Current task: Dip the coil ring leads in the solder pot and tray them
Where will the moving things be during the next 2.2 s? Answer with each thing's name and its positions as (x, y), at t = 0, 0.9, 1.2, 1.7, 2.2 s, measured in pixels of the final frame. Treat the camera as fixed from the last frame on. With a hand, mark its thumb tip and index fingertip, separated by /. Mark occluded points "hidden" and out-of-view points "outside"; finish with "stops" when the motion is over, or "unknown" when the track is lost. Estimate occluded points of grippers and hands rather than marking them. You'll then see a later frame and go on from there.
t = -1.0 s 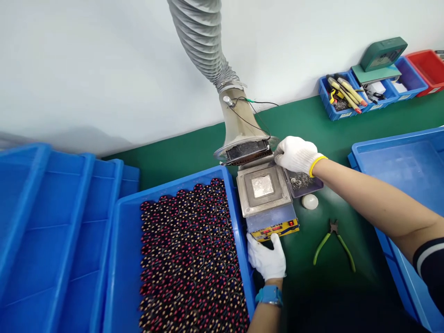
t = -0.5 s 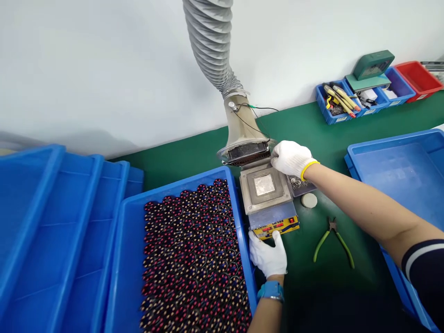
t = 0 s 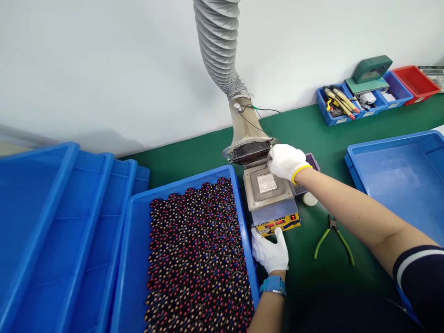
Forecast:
small metal scraper: (269, 159) (270, 157) (273, 156) (261, 161) (258, 162)
right hand: (270, 162)/(269, 160) (274, 162)/(273, 158) (273, 162)/(274, 160) (265, 165)/(265, 163) (261, 165)/(260, 166)

